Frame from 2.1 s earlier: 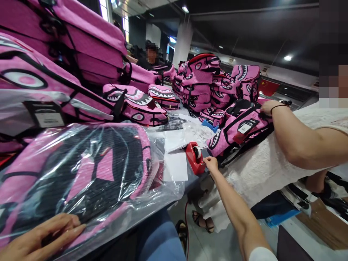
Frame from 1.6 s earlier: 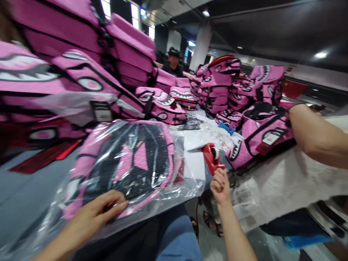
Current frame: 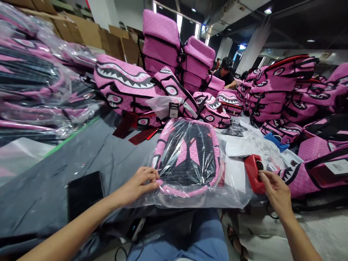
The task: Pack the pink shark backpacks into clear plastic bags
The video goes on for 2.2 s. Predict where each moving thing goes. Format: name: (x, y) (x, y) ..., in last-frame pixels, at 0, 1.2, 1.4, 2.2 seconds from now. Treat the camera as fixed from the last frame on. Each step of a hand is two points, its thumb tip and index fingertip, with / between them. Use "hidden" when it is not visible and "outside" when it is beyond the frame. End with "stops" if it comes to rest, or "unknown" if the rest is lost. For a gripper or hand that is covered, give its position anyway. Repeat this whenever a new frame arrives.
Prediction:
pink backpack in clear plastic bag: (188, 156) hidden hidden (162, 153)
right hand: (260, 174)/(257, 172) (265, 185)/(269, 198) (244, 180)/(242, 187) (163, 206)/(157, 190)

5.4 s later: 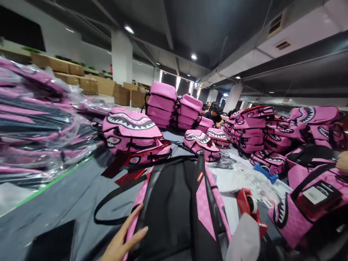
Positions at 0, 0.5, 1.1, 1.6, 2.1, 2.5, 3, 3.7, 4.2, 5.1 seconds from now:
pink shark backpack with black straps: (177, 210) (176, 226) (178, 213) (177, 211) (176, 225) (176, 206) (181, 205) (175, 204) (176, 206) (177, 213)
left hand: (142, 217)/(140, 202) (131, 219)/(119, 242) (92, 188)/(90, 177) (107, 153)/(99, 157) (125, 193)/(122, 189) (127, 168)/(125, 170) (183, 168)/(177, 168) (213, 179)/(213, 179) (211, 185)/(217, 177) (191, 222)/(181, 237)

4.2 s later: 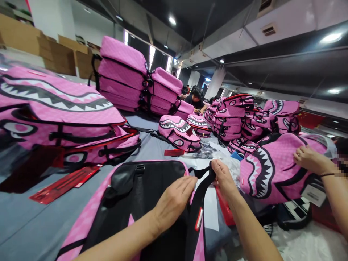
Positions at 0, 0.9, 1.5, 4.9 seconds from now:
pink shark backpack with black straps: (144, 214) (147, 225) (149, 221) (147, 212)
left hand: (191, 185)/(199, 175) (163, 242)/outside (164, 168)/(165, 171) (156, 174)/(153, 176)
right hand: (211, 159)/(211, 168) (180, 166)/(175, 165) (167, 168)/(163, 167) (208, 181)/(208, 179)

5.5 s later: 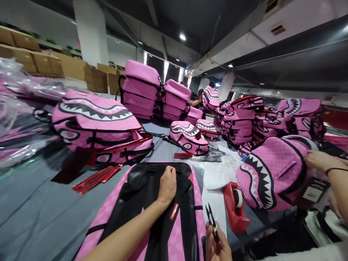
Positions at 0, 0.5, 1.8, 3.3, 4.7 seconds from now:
pink shark backpack with black straps: (152, 216) (151, 216) (152, 218) (153, 226) (151, 238)
black thread snips: (212, 221) (196, 204) (175, 178) hidden hidden
left hand: (172, 169)/(175, 172) (173, 176)/(176, 177) (172, 179)/(176, 180) unknown
right hand: (213, 229)/(213, 224) (202, 201)/(195, 201) (179, 176)/(181, 176) (197, 184)/(196, 186) (172, 185)/(175, 180)

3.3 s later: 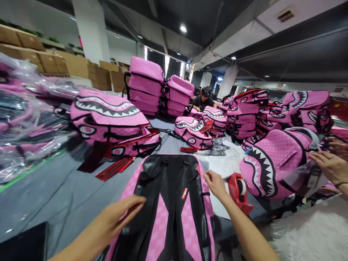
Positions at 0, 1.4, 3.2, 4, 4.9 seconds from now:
pink shark backpack with black straps: (166, 209) (166, 211) (164, 185) (160, 194) (158, 203)
right hand: (203, 174)/(202, 176) (180, 176)/(182, 171) (156, 172)/(154, 167) (161, 193)/(159, 189) (166, 197)/(164, 192)

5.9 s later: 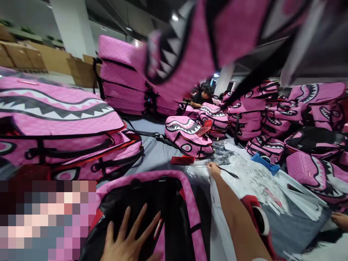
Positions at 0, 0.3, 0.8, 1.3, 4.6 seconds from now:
pink shark backpack with black straps: (135, 236) (136, 228) outside outside hidden
clear plastic bag: (200, 173) (211, 170) (145, 229) outside hidden
right hand: (208, 166)/(208, 168) (219, 154)/(217, 157) (153, 234)/(152, 246) outside unknown

